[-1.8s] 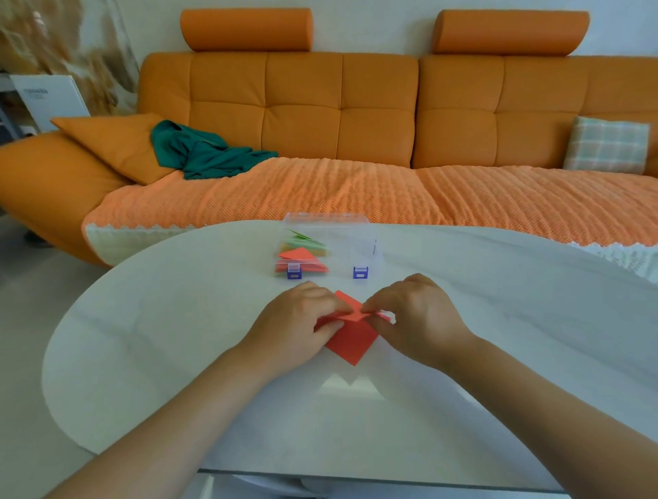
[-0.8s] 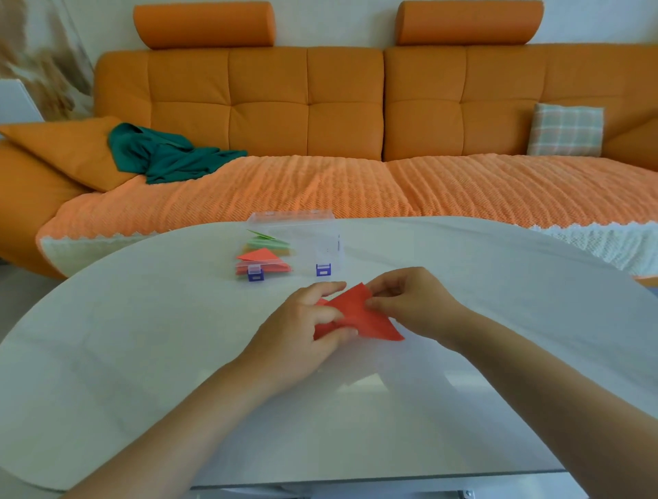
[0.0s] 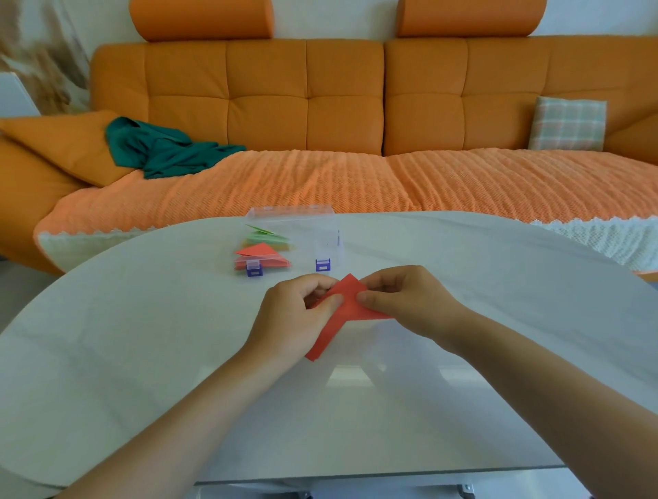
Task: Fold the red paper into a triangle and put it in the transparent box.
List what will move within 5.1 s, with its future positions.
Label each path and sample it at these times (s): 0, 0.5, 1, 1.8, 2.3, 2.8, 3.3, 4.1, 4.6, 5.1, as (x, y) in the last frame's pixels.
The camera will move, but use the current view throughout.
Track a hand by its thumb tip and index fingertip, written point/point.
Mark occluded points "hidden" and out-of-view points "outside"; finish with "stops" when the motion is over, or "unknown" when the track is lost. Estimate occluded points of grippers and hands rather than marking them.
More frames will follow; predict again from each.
red paper sheet: (350, 301) (348, 301) (348, 303) (382, 335) (378, 338) (386, 340) (379, 339) (378, 343) (362, 342) (354, 339)
stack of red paper squares: (320, 331) (320, 331) (320, 331) (287, 306) stops
left hand: (339, 294)/(347, 290) (336, 290)/(342, 264) (335, 288)/(343, 264) (367, 317)/(378, 312) (382, 347)/(396, 336) (376, 365)/(382, 363) (391, 385)/(390, 355) (353, 370)/(342, 378) (321, 360)/(318, 363) (364, 386)/(363, 359)
right hand: (361, 297)/(352, 295) (361, 287)/(341, 293) (362, 283)/(340, 278) (385, 315)/(398, 336) (379, 310)/(386, 318) (385, 316)/(377, 322) (386, 324)/(380, 334) (413, 370)/(396, 370) (394, 367)/(379, 364) (390, 367)/(368, 358)

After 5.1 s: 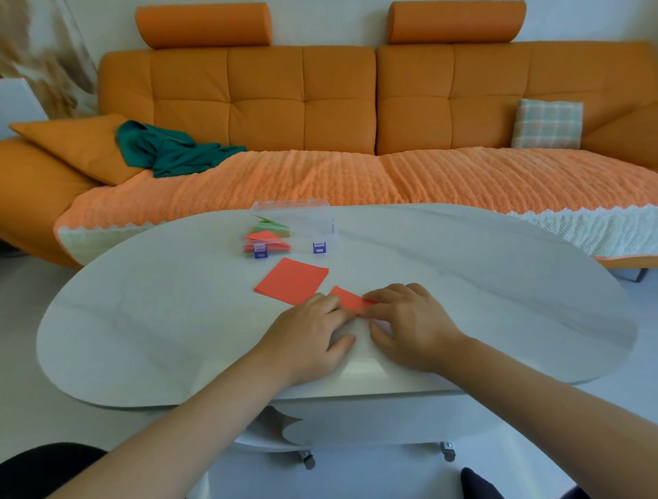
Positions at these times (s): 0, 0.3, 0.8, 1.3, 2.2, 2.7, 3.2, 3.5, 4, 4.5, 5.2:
red paper sheet: (345, 301) (348, 303) (356, 303) (354, 291) (342, 305) (330, 289) (335, 294) (342, 278) (331, 308) (327, 269) (337, 262)
left hand: (353, 334)/(353, 318) (357, 332)/(360, 310) (349, 320)/(363, 305) (339, 290)/(352, 285) (342, 281)/(343, 291) (327, 269)/(326, 280) (335, 274)/(336, 284) (309, 276)/(306, 290) (335, 282)/(340, 287) (314, 264)/(321, 269) (329, 266)/(341, 259)
right hand: (374, 322)/(357, 318) (393, 314)/(379, 307) (378, 312)/(366, 290) (364, 294)/(360, 292) (353, 283)/(353, 288) (354, 264)/(349, 265) (346, 274)/(342, 281) (365, 258)/(360, 265) (347, 281)/(342, 282) (363, 282)/(334, 267) (350, 261)/(354, 264)

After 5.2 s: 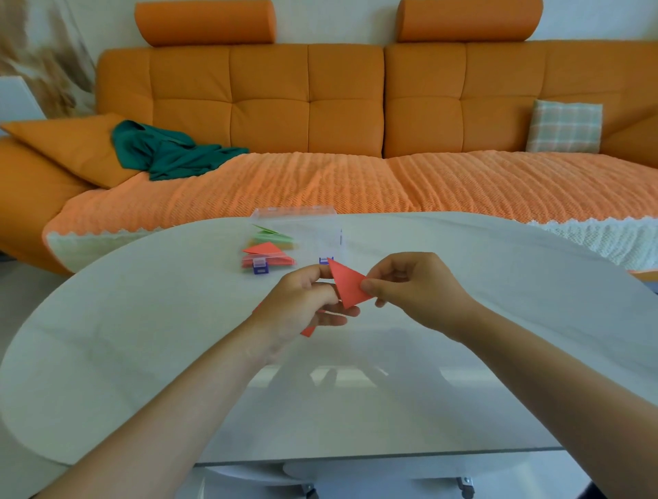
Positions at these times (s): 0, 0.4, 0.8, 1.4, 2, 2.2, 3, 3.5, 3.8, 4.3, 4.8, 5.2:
red paper sheet: (349, 285) (349, 288) (362, 298) (369, 328) (363, 339) (367, 342) (375, 336) (378, 336) (375, 336) (374, 337) (372, 341) (377, 328)
left hand: (339, 290)/(353, 281) (341, 280)/(349, 286) (341, 289)/(347, 273) (348, 316)/(352, 316) (342, 327)/(354, 329) (339, 339)/(367, 345) (362, 359)/(384, 338) (383, 352)/(395, 324) (382, 353)/(393, 327) (368, 371)/(381, 352) (378, 370)/(371, 350) (368, 329)/(364, 338)
right hand: (364, 285)/(368, 288) (363, 280)/(359, 281) (373, 290)/(371, 296) (368, 316)/(371, 321) (360, 328)/(364, 325) (363, 328)/(364, 327) (382, 323)/(380, 313) (396, 317)/(386, 316) (387, 320)/(381, 316) (383, 324)/(381, 314) (386, 322)/(376, 322) (379, 334)/(375, 331)

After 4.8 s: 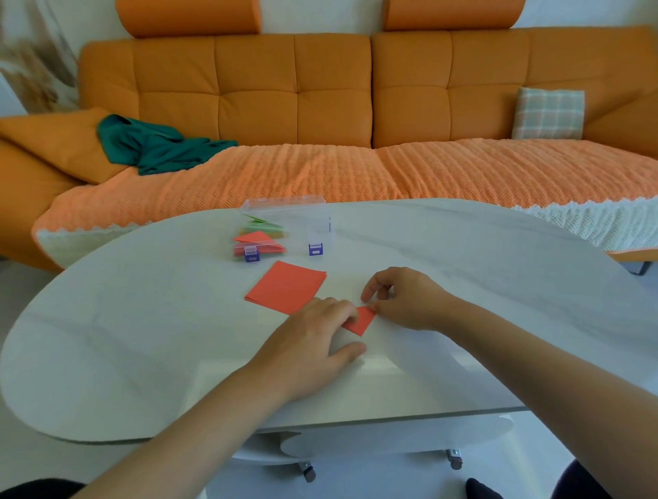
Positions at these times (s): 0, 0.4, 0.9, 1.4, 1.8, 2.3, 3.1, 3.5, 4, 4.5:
red paper sheet: (359, 319) (363, 305) (349, 308) (344, 305) (332, 290) (339, 316) (340, 283) (357, 301) (376, 262) (332, 266)
left hand: (364, 344)/(358, 326) (354, 307)/(351, 316) (345, 286)/(350, 296) (339, 282)/(340, 292) (317, 271)/(322, 282) (344, 292)/(351, 297) (328, 274)/(341, 280) (345, 289)/(354, 300) (321, 287)/(330, 300) (319, 257)/(318, 269)
right hand: (372, 302)/(363, 302) (365, 313)/(361, 309) (364, 291)/(361, 300) (358, 288)/(357, 297) (379, 276)/(382, 287) (351, 294)/(353, 301) (360, 276)/(364, 289) (350, 282)/(349, 287) (377, 240)/(373, 248) (337, 259)/(337, 266)

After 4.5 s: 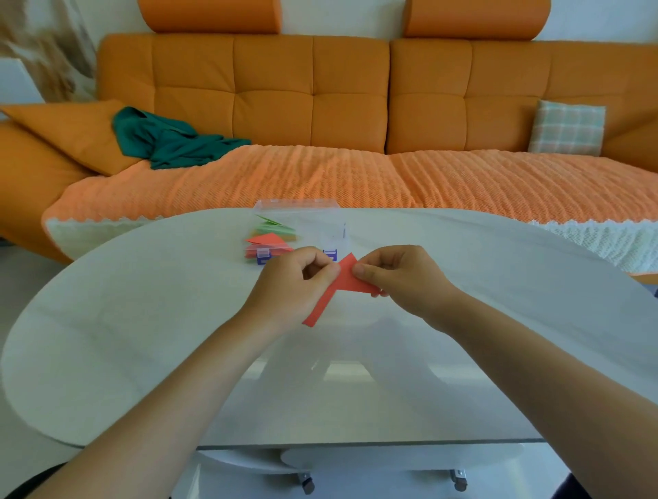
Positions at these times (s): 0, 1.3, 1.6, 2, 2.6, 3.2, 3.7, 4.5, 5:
red paper sheet: (351, 276) (267, 240) (264, 243) (270, 239) stops
red paper sheet: hidden (295, 295) (295, 295) (295, 295) (295, 288) (294, 283) (296, 298) (357, 298) (358, 295)
stack of red paper squares: (318, 303) (318, 303) (318, 303) (318, 303) (292, 291) (282, 285) (295, 292) stops
left hand: (335, 264)/(334, 278) (255, 255)/(255, 241) (254, 255)/(256, 237) (265, 258)/(262, 240) (294, 310)/(296, 284) (287, 306)/(296, 285) (290, 307)/(292, 306) (354, 316)/(353, 315) (354, 284)/(345, 274)
right hand: (354, 268)/(354, 275) (275, 231)/(277, 231) (266, 232)/(274, 244) (293, 262)/(281, 253) (304, 309)/(298, 284) (307, 288)/(300, 289) (304, 306)/(311, 305) (376, 295)/(361, 289) (366, 283)/(362, 291)

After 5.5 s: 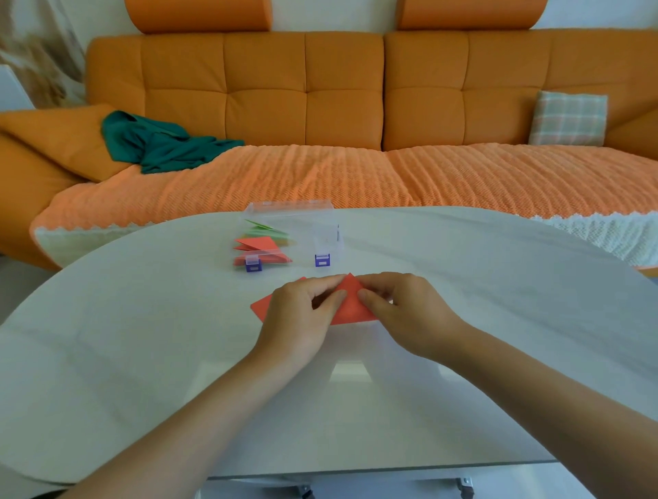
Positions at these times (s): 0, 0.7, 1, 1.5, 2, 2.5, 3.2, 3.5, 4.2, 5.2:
red paper sheet: (351, 303) (350, 311) (361, 313) (368, 331) (368, 334) (375, 336) (370, 336) (370, 337) (361, 340) (360, 334)
stack of red paper squares: (265, 307) (265, 307) (265, 307) (265, 307) (265, 307) (265, 307) (265, 307) (265, 307) (290, 318) (292, 316)
left hand: (342, 289)/(347, 270) (344, 291)/(351, 275) (355, 293)/(362, 276) (353, 311)/(359, 298) (366, 336)/(379, 329) (363, 362)/(369, 356) (372, 386)/(384, 350) (379, 387)/(388, 353) (318, 359)/(326, 346) (362, 376)/(360, 345)
right hand: (363, 288)/(343, 287) (360, 287)/(338, 288) (368, 287)/(351, 291) (373, 306)/(371, 322) (364, 304)/(367, 308) (372, 312)/(365, 318) (375, 329)/(369, 334) (389, 358)/(377, 360) (398, 369)/(389, 373) (408, 343)/(397, 344)

